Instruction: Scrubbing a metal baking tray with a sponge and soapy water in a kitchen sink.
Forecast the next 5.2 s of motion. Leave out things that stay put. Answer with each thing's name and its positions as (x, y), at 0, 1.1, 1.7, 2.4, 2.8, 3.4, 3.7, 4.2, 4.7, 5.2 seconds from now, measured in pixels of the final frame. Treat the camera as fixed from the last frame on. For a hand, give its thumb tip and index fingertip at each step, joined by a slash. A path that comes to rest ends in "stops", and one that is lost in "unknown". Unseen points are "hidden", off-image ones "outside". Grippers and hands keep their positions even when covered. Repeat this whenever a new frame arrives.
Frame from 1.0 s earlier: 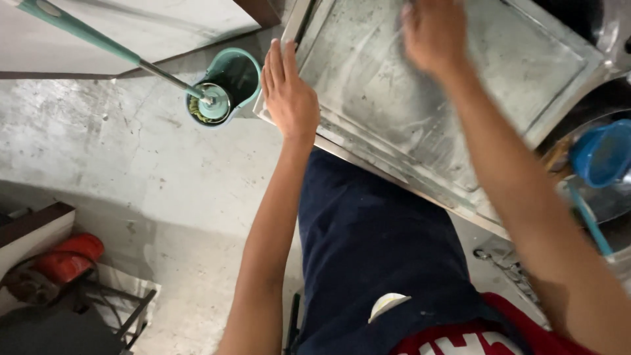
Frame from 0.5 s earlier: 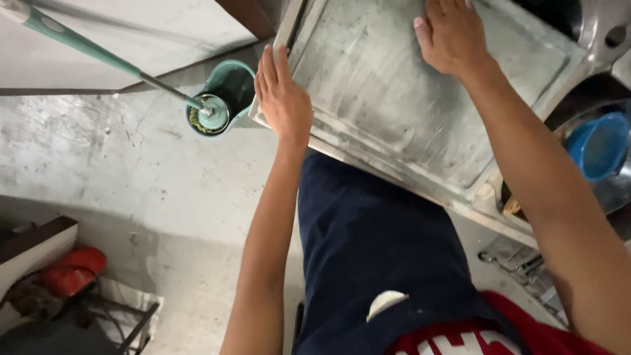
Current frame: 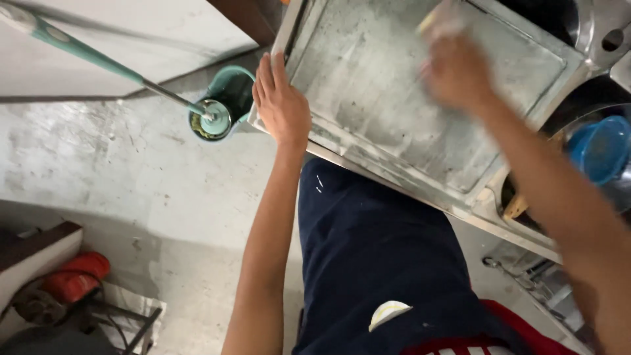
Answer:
yellow soapy sponge: (439, 20) hidden hidden (447, 152) (424, 146) (390, 138) (343, 103) (307, 69) (439, 135) (461, 19)
left hand: (283, 86)/(278, 51) (285, 70)/(282, 37) (282, 67)/(277, 36) (280, 73)/(276, 44) (280, 72)/(276, 50) (277, 75)/(271, 44) (279, 65)/(272, 41) (280, 69)/(271, 41) stops
right hand: (426, 69)/(430, 54) (473, 43)/(476, 40) (475, 69)/(483, 69) (441, 186)/(447, 160) (501, 90)/(524, 62) (401, 179)/(390, 144) (346, 151)/(340, 112) (316, 130)/(310, 89) (431, 172)/(435, 140) (418, 51)/(437, 18)

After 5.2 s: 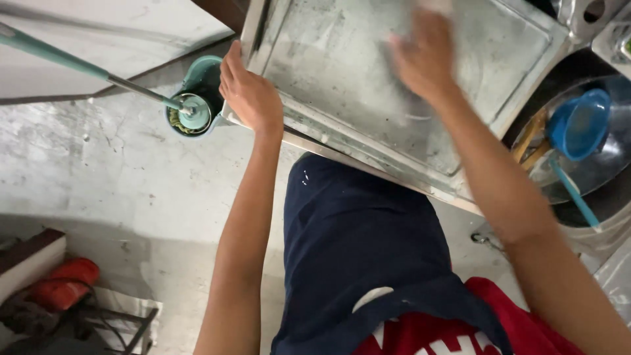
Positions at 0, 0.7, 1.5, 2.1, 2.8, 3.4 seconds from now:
yellow soapy sponge: (434, 6) (469, 103) (383, 145) (398, 141) (357, 126) (276, 107)
left hand: (248, 74)/(239, 45) (253, 75)/(245, 45) (269, 115)/(266, 91) (260, 111)/(263, 89) (261, 102)/(259, 74) (252, 110)/(250, 73)
right hand: (393, 43)/(409, 7) (469, 132)/(469, 104) (380, 169)/(380, 153) (385, 165)/(381, 151) (361, 150)/(353, 133) (274, 135)/(278, 105)

